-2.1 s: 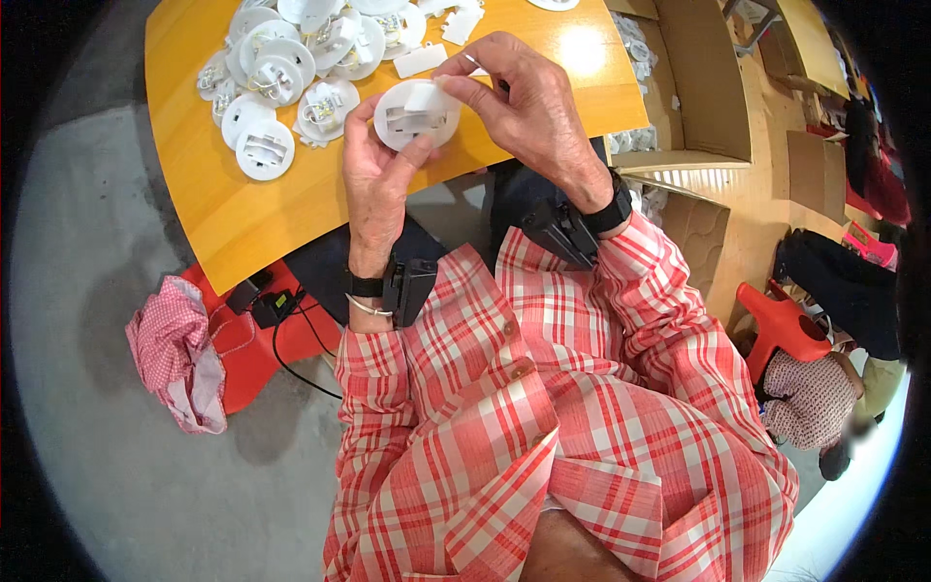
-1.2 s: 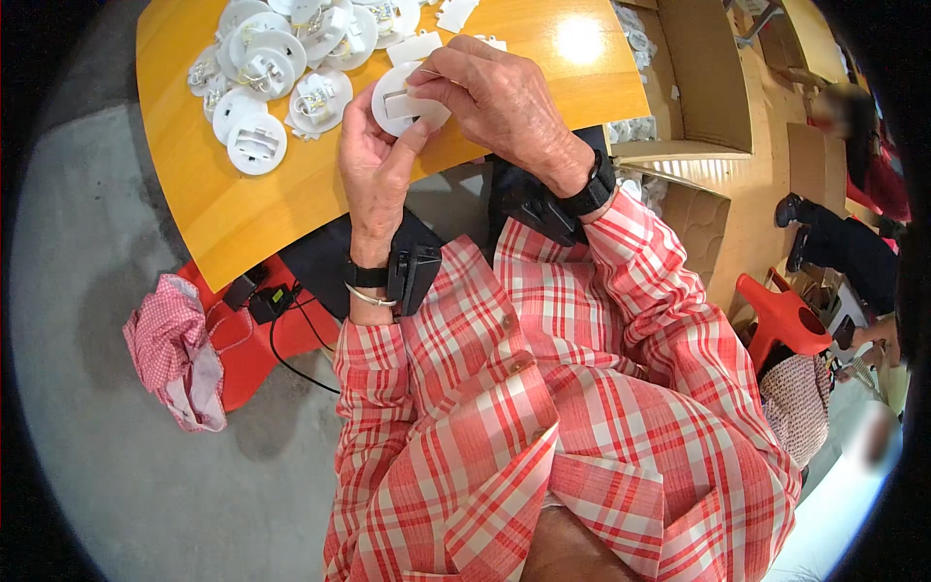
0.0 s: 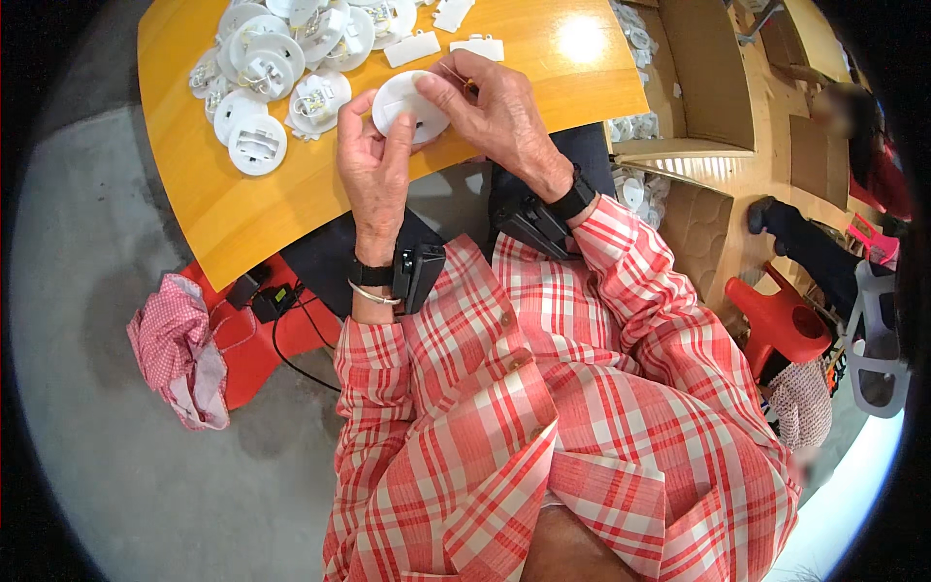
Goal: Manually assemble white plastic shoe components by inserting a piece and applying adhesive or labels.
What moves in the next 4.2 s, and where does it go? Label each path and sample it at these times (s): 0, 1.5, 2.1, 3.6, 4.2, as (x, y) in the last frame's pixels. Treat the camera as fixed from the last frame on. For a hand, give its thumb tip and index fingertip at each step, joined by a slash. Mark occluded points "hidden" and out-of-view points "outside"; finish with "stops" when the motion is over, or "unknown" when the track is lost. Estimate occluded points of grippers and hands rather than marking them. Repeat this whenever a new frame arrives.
white round plastic disc: (410, 108) (408, 113) (406, 117) (395, 124) (406, 117)
white rectangular plastic cover: (410, 106) (410, 111) (406, 114) (398, 122) hidden
small thin screwdriver: (465, 84) (465, 104) (473, 111) (430, 111) (430, 104)
left hand: (402, 111)/(382, 91) (402, 94)/(394, 101) (417, 117)/(405, 98) (399, 125)/(390, 104) (407, 121)/(406, 92)
right hand: (421, 90)/(436, 83) (427, 110)/(425, 91) (430, 119)/(423, 84) (446, 124)/(455, 112) (451, 130)/(461, 117)

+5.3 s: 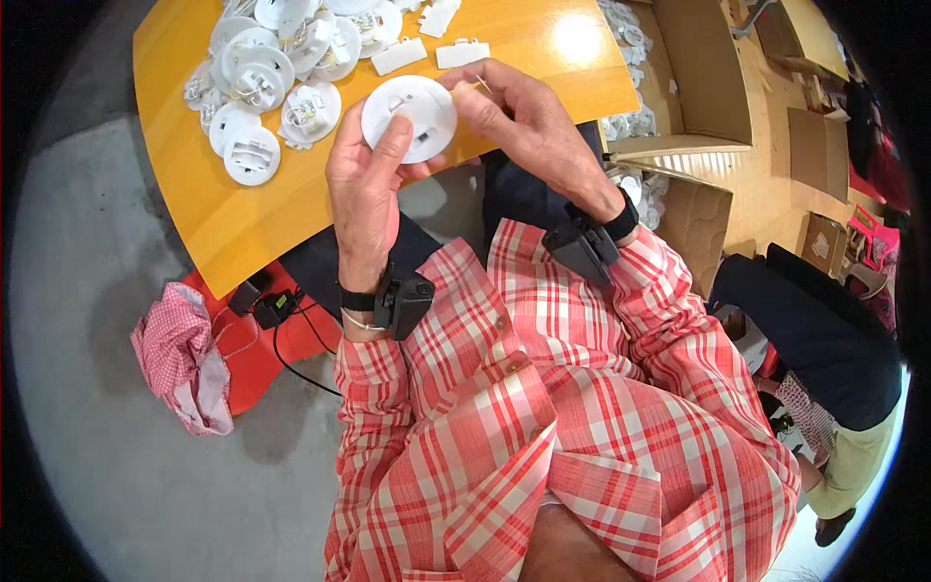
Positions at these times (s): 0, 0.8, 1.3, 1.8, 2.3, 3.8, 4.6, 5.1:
white round plastic disc: (409, 119) (615, 126) (640, 203) (629, 194) hidden hidden hidden hidden
white round plastic disc: (310, 112) (310, 112) (320, 109) (294, 116) (356, 117) (408, 141) (403, 152) (429, 150)
white rectangular plastic cover: (409, 116) (614, 124) hidden hidden hidden hidden hidden hidden
small thin screwdriver: (486, 87) hidden hidden hidden hidden hidden (459, 127) (497, 133)
left hand: (387, 113)/(401, 101) (462, 142)/(461, 121) (342, 113)/(300, 93) (258, 128)/(268, 104) (291, 132)/(326, 102) (412, 137)/(403, 116) (415, 143)/(401, 127) (433, 141)/(425, 123)
right hand: (458, 101)/(450, 90) (633, 133)/(632, 118) (651, 210)/(647, 215) (637, 209)/(628, 217) (682, 140)/(673, 137) (444, 132)/(442, 120) (453, 154)/(446, 133) (464, 145)/(477, 120)

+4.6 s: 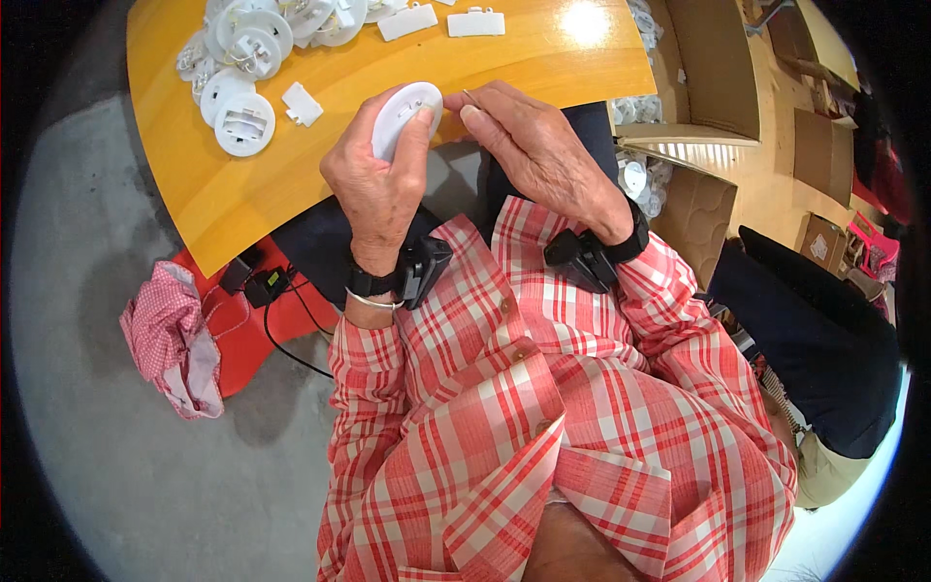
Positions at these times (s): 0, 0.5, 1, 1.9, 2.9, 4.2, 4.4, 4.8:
white round plastic disc: (407, 122) (433, 122) (702, 119) hidden hidden hidden hidden hidden
white round plastic disc: (244, 125) (244, 125) (244, 125) (234, 140) (414, 80) (404, 75) stops
white rectangular plastic cover: (476, 23) (476, 23) (476, 23) (476, 23) (487, 41) (405, 77) stops
small thin screwdriver: (470, 97) (510, 107) hidden hidden (513, 36) hidden hidden hidden
left hand: (421, 113)/(406, 96) (442, 111)/(433, 92) (309, 116)/(286, 98) (232, 137)/(215, 132) (427, 100)/(391, 57) stops
right hand: (463, 126)/(455, 104) (473, 118)/(488, 92) (700, 128)/(689, 129) (707, 148)/(690, 137) (496, 42)/(506, 28) (425, 61)/(433, 53) stops

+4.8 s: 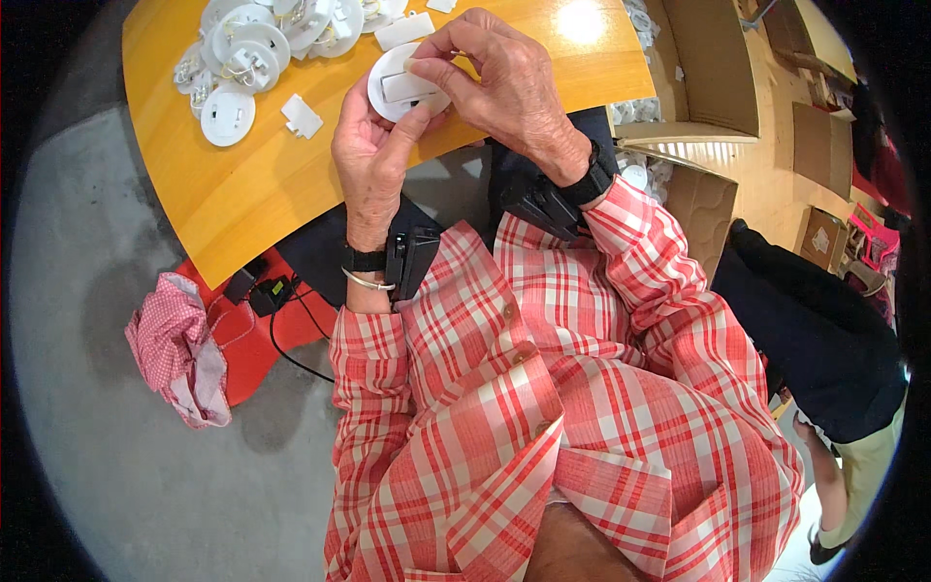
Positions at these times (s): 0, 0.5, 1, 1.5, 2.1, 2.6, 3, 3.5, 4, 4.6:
white round plastic disc: (406, 83) (408, 84) (410, 95) (405, 90) (413, 89) (407, 90) (410, 89) (413, 88) (409, 88) (429, 78)
white rectangular plastic cover: (407, 86) (407, 88) (411, 96) (407, 90) (413, 88) (409, 88) (412, 87) (413, 86) (409, 87) (430, 77)
small thin screwdriver: hidden hidden (443, 92) hidden hidden hidden hidden (477, 93) (469, 88) hidden
left hand: (421, 106)/(397, 66) (423, 105)/(396, 66) (403, 95)/(397, 71) (397, 89)/(389, 67) (408, 87)/(403, 72) (402, 72)/(402, 73) (405, 73)/(403, 72) (405, 79)/(404, 74) (395, 78)/(401, 69) (383, 77)/(391, 63)
right hand: (428, 68)/(438, 57) (431, 74)/(433, 62) (442, 90)/(429, 74) (430, 85)/(432, 61) (413, 74)/(430, 55) (428, 92)/(424, 60) (434, 93)/(428, 57) (437, 90)/(429, 60) (433, 87)/(428, 58) (454, 80)/(447, 47)

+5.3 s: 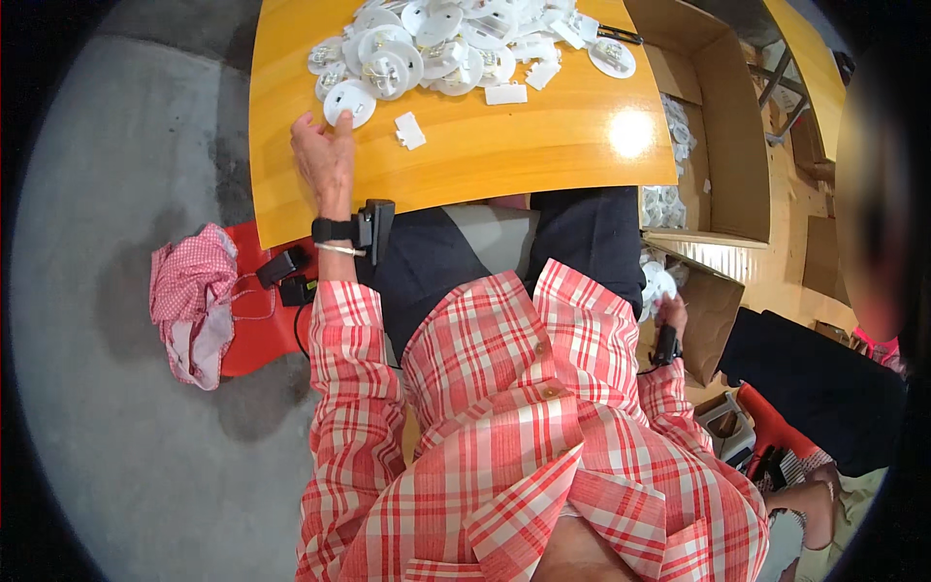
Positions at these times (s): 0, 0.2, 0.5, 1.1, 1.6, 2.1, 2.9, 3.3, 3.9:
white round plastic disc: (349, 103) (355, 101) (343, 115) (474, 137) (495, 147) (494, 147) (497, 148) (652, 177) hidden
white round plastic disc: (386, 74) (386, 74) (386, 74) (386, 74) (386, 74) hidden hidden (383, 73) (359, 86)
left hand: (344, 115)/(308, 118) (360, 109)/(322, 107) (346, 120)/(325, 115) (461, 139)/(447, 122) (486, 142)/(473, 127) (480, 139)/(474, 125) (486, 140)/(479, 125) (402, 90)/(360, 56) (361, 93)/(350, 61)
right hand: (665, 290)/(664, 288) (648, 298)/(649, 299) (657, 292)/(655, 294) (603, 159)/(597, 143) (502, 140)/(503, 127) (508, 134)/(507, 134) (510, 147)/(509, 132) (664, 183)/(654, 168) (658, 289)/(652, 300)

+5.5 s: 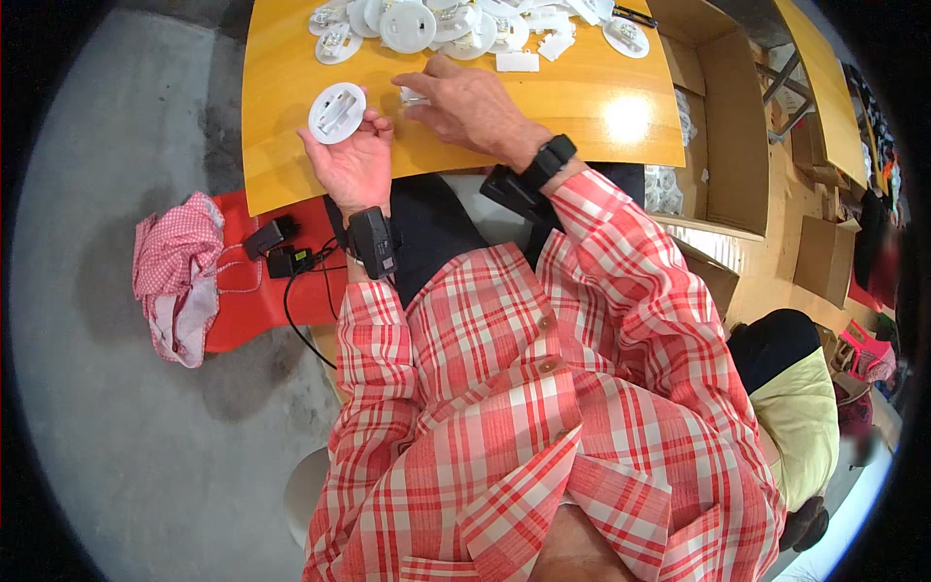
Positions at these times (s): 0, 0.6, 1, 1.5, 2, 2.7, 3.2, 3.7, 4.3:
white round plastic disc: (337, 113) (396, 96) (460, 100) (461, 93) (490, 107) stops
white rectangular plastic cover: (415, 96) (494, 147) (529, 137) (521, 146) (514, 133) (509, 112) (491, 104) stops
left hand: (290, 134)/(332, 92) (337, 105)/(392, 78) (394, 86)/(465, 78) (403, 90)/(454, 74) (491, 136)/(471, 74) (448, 98)/(469, 76) (452, 101)/(468, 75) unknown
right hand: (414, 109)/(402, 87) (518, 177)/(497, 149) (547, 147)/(542, 125) (535, 140)/(522, 137) (530, 125)/(519, 121) (526, 107)/(521, 98) (512, 101)/(508, 89) stops

